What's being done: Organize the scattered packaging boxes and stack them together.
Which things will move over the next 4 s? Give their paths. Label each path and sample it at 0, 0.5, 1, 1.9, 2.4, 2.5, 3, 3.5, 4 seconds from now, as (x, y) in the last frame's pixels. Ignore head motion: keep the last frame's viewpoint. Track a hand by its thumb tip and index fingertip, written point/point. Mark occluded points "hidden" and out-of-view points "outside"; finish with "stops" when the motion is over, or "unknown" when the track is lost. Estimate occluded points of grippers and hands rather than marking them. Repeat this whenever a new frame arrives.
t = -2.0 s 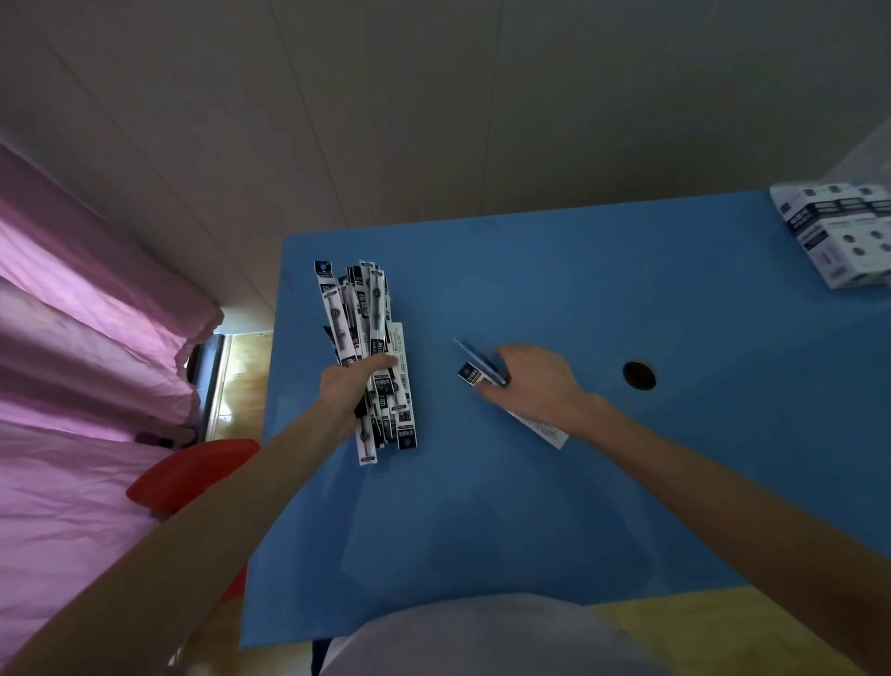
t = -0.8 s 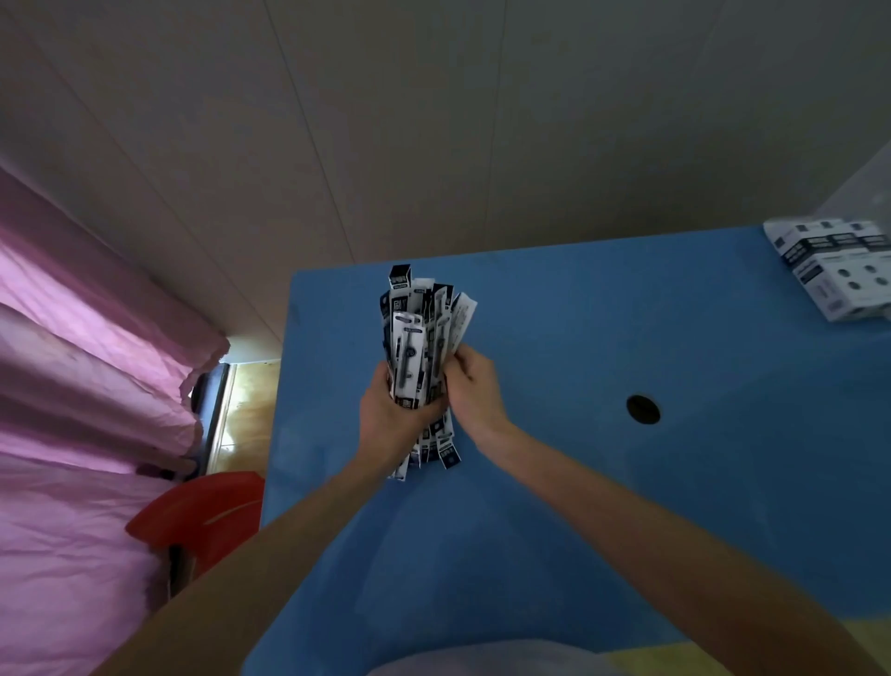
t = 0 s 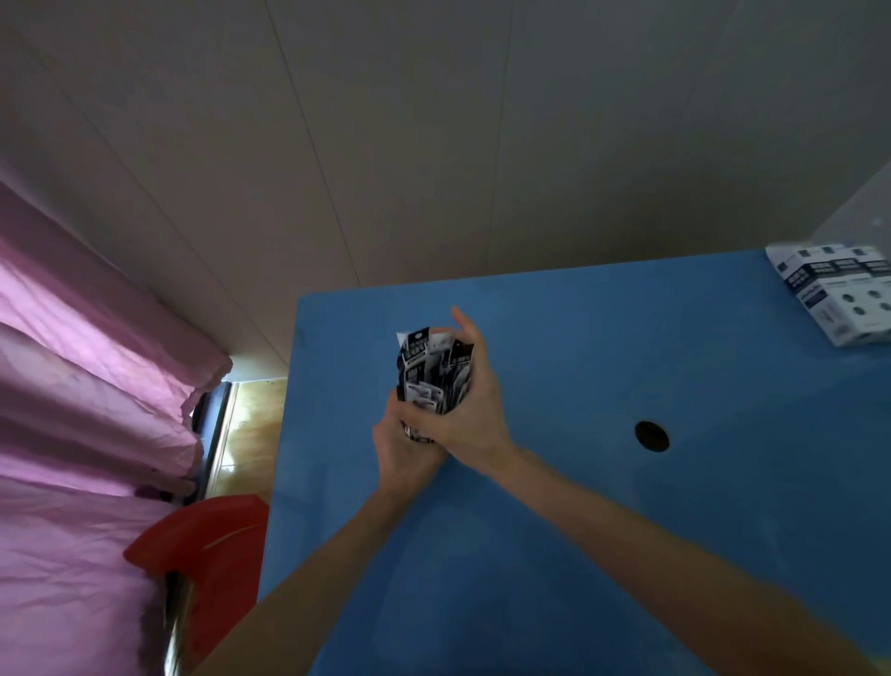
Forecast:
large bundle of slim black-and-white packets: (433, 376) (436, 372) (424, 396) (447, 404) (460, 427) (461, 427) (453, 430) (468, 435) (463, 446)
left hand: (453, 415)/(432, 390) (462, 422)/(432, 397) (459, 421)/(432, 396) (454, 441)/(444, 402) (436, 458)/(436, 411) (438, 463)/(439, 410) (443, 476)/(439, 396) (485, 482)/(459, 381) (487, 505)/(427, 394)
right hand: (393, 406)/(449, 315) (399, 393)/(462, 284) (404, 370)/(410, 362) (448, 330)/(458, 337) (477, 469)/(464, 385) (477, 455)/(465, 393) (484, 451)/(478, 411) (481, 485)/(475, 378) (511, 425)/(547, 376)

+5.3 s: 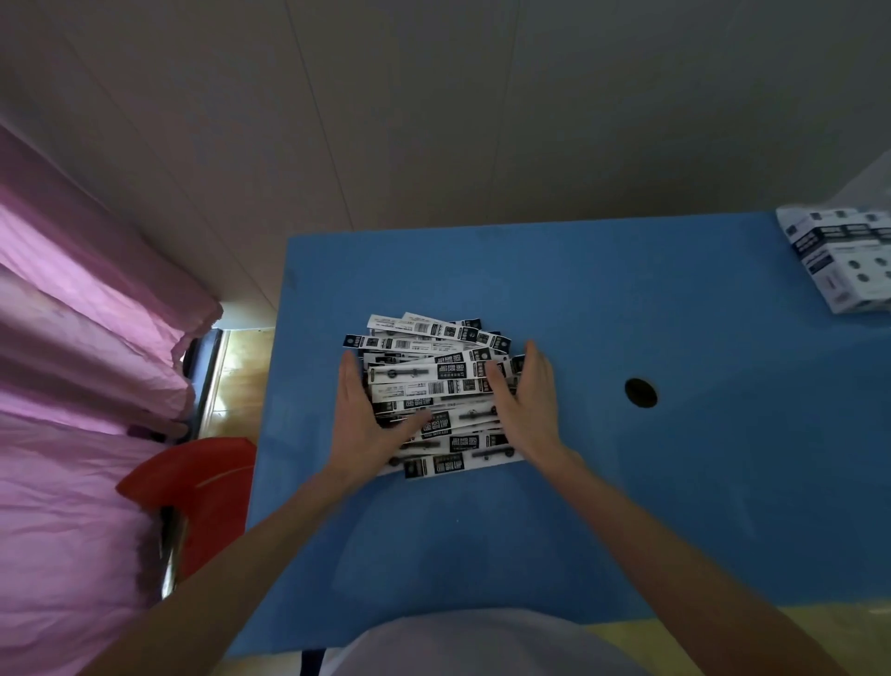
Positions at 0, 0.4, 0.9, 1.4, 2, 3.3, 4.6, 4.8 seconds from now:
left hand: (429, 410)/(359, 350) (400, 350)/(375, 337) (413, 323)/(384, 309) (431, 336)/(405, 300) (441, 345)/(413, 317) (430, 490)/(432, 451) (419, 510)/(432, 474) (420, 512)/(426, 475)
right hand: (491, 361)/(530, 340) (468, 335)/(494, 328) (442, 321)/(459, 315) (448, 341)/(449, 317) (445, 348)/(452, 329) (484, 482)/(484, 446) (484, 493)/(490, 435) (485, 497)/(489, 446)

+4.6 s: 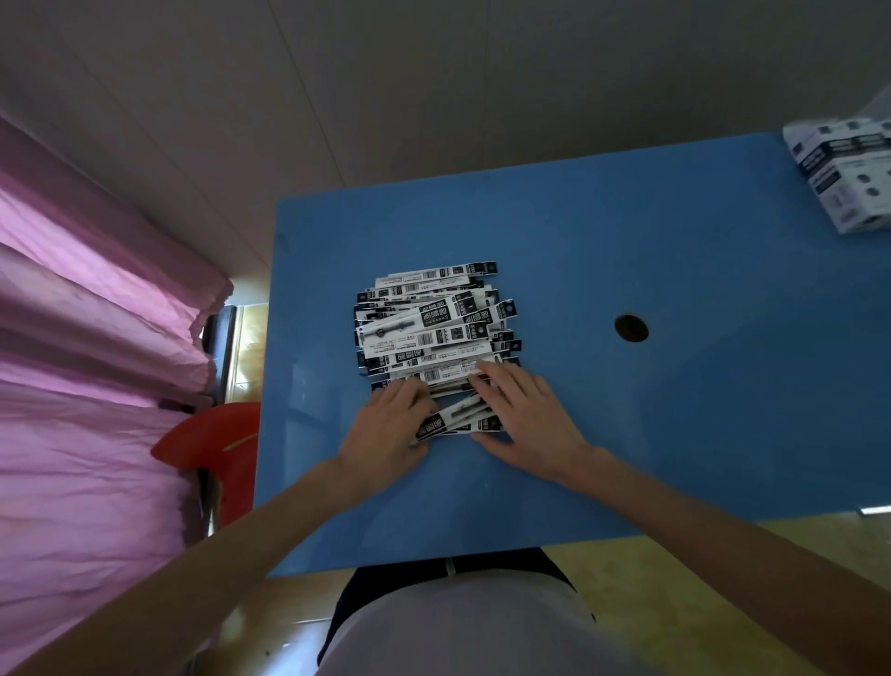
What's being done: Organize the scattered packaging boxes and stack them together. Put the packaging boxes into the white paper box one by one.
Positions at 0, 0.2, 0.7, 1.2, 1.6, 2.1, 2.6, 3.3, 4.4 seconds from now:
handful of slim black-and-white packets: (454, 415) (452, 421) (453, 426) (452, 438) (485, 439) (693, 432) outside outside outside
left hand: (415, 449)/(425, 415) (416, 450)/(420, 417) (438, 453)/(435, 410) (436, 452)/(433, 427) (450, 447)/(450, 438) (704, 465)/(690, 468) outside outside outside
right hand: (476, 430)/(480, 376) (476, 434)/(480, 387) (476, 444)/(482, 407) (482, 451)/(490, 428) (508, 452)/(520, 439) (777, 387)/(751, 389) outside outside outside

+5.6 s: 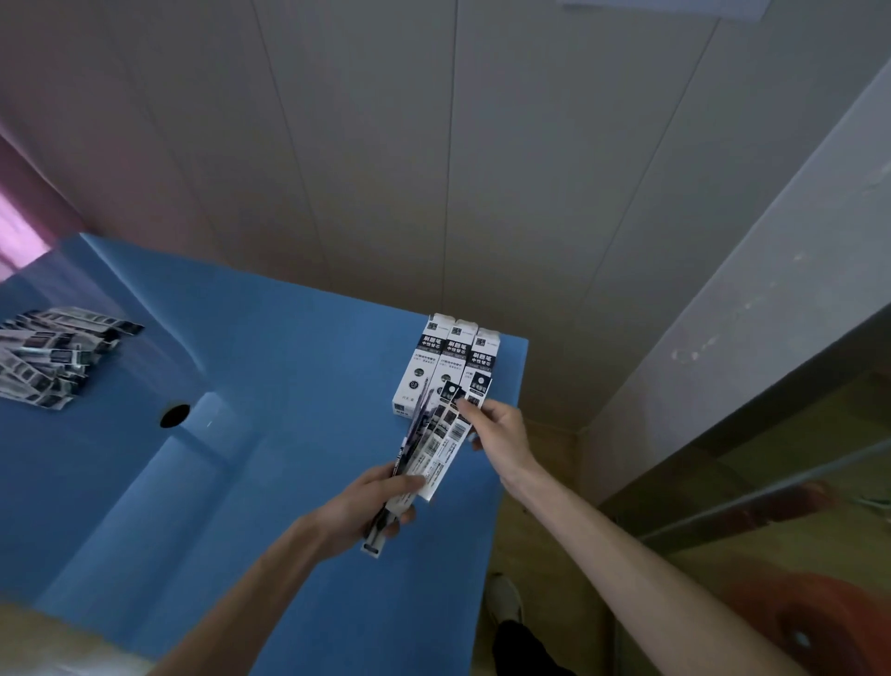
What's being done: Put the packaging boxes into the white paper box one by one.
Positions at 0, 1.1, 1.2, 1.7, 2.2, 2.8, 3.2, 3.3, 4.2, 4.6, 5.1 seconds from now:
handful of slim black-and-white packets: (419, 460) (420, 314) (427, 316) (394, 299) (385, 313) (385, 317) (394, 328) (397, 332) (381, 368) stops
white paper box: (420, 367) (420, 367) (413, 385) (420, 328) (428, 330) (419, 344) (409, 367) (407, 370) (381, 395) (384, 385) (389, 384)
pair of slim black-and-white packets: (451, 435) (514, 311) (509, 308) (501, 255) (483, 227) (455, 266) (437, 303) (435, 319) hidden hidden hidden
pair of slim black-and-white packets: hidden hidden hidden hidden hidden hidden hidden hidden (416, 361) (408, 381) (424, 375)
left hand: (425, 482)/(426, 482) (446, 346)/(417, 354) (445, 352)/(422, 356) (428, 339)/(409, 350) (432, 348)/(416, 343) (427, 352)/(394, 372) (415, 372)/(385, 389) (412, 380)/(388, 393) (390, 390)/(373, 400) (385, 389)/(365, 403) (394, 392)/(381, 398)
right hand: (458, 405)/(467, 433) (529, 288)/(523, 294) (524, 283)/(518, 289) (519, 229)/(510, 237) (499, 190)/(491, 220) (446, 259)/(448, 258) (449, 299)/(444, 290) (445, 290)/(437, 283) (430, 353)/(423, 345) (416, 376)/(417, 375) (449, 369)/(446, 372)

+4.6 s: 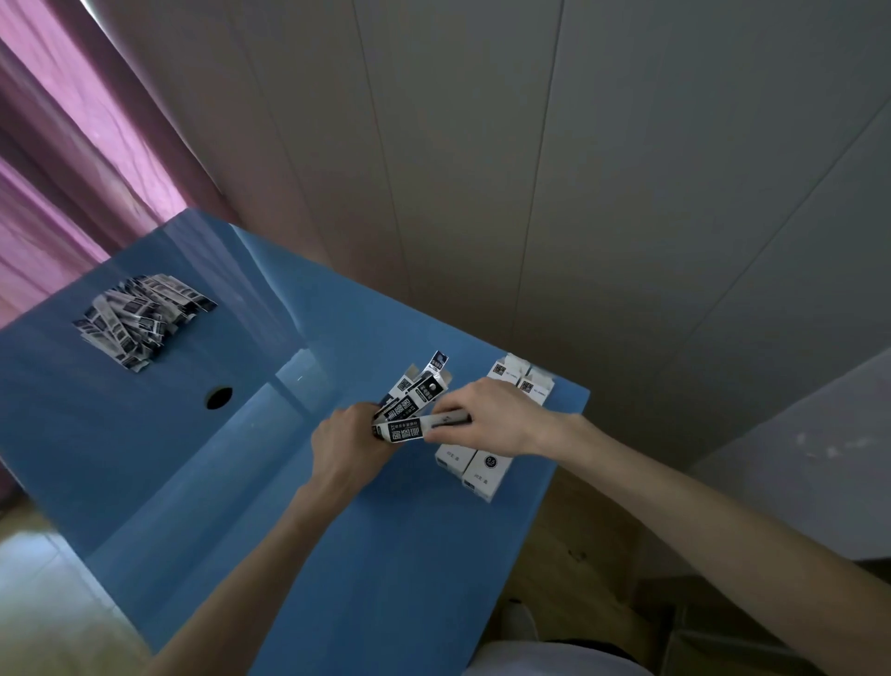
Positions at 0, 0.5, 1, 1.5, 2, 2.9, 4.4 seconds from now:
handful of slim black-and-white packets: (397, 407) (400, 409) (402, 419) (398, 418) (395, 409) (400, 403) (410, 424)
white paper box: (405, 417) (409, 417) (427, 417) (426, 416) (422, 402) stops
pair of slim black-and-white packets: (422, 425) (442, 421) (494, 308) (442, 310) (436, 325) (469, 319) hidden
left hand: (399, 427)/(375, 438) (407, 432)/(393, 435) (413, 446)/(423, 428) (412, 443)/(417, 420) (410, 426)/(414, 394) (409, 426)/(416, 395) (408, 434)/(408, 427)
right hand: (425, 428)/(432, 423) (470, 423)/(468, 424) (490, 321)/(482, 324) (450, 327)/(445, 325) (443, 343)/(440, 352) (454, 328)/(460, 326) (455, 409)/(458, 394)

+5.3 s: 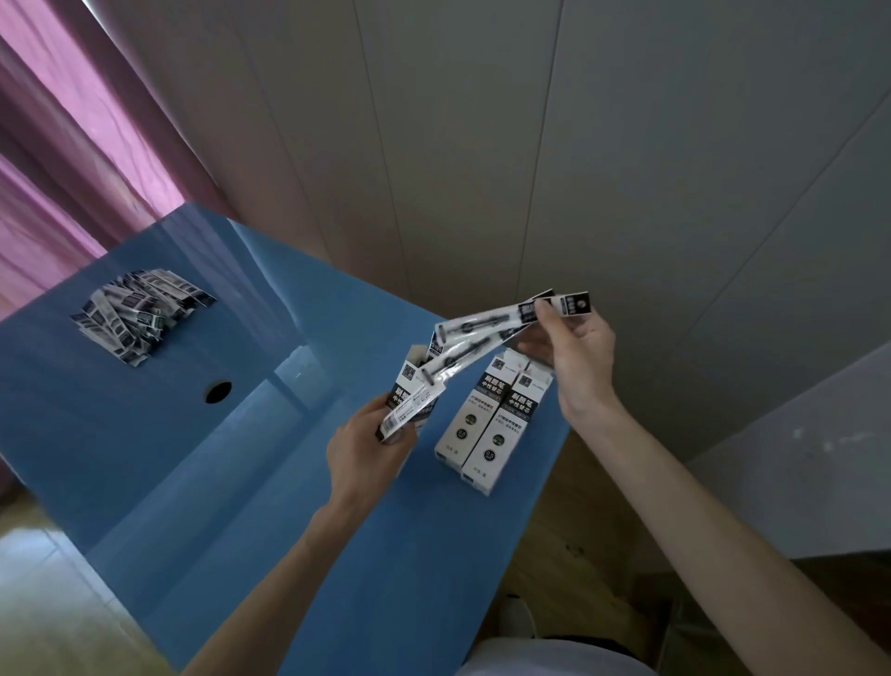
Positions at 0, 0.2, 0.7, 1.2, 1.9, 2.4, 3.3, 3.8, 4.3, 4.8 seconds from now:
handful of slim black-and-white packets: (411, 410) (412, 417) (417, 423) (410, 425) (393, 423) (412, 401) (426, 412) (427, 416) (496, 306) (461, 270)
white paper box: (414, 393) (415, 393) (416, 395) (420, 389) (415, 385) (417, 393) (429, 408) (424, 402) (410, 390) (424, 390)
pair of slim black-and-white packets: (504, 323) (507, 311) (467, 336) hidden hidden hidden hidden hidden hidden hidden
single slim black-and-white packet: hidden hidden hidden (432, 411) (456, 377) (509, 343) (418, 394) (415, 387) (491, 296) (450, 275)
left hand: (405, 428)/(408, 410) (408, 432)/(412, 412) (409, 437)/(408, 430) (410, 431)/(408, 428) (405, 425)/(405, 408) (403, 426)/(399, 421) (412, 428)/(416, 423) (413, 427)/(406, 425) (408, 421)/(379, 373) (429, 422)/(399, 367)
right hand: (539, 309)/(537, 309) (545, 295)/(545, 290) (466, 343)/(482, 292) (429, 406)/(435, 398) (485, 360)/(482, 364) (544, 327)/(528, 335) (452, 391)/(447, 386) (442, 403)/(440, 397) (509, 340)/(503, 331) (443, 321)/(446, 313)

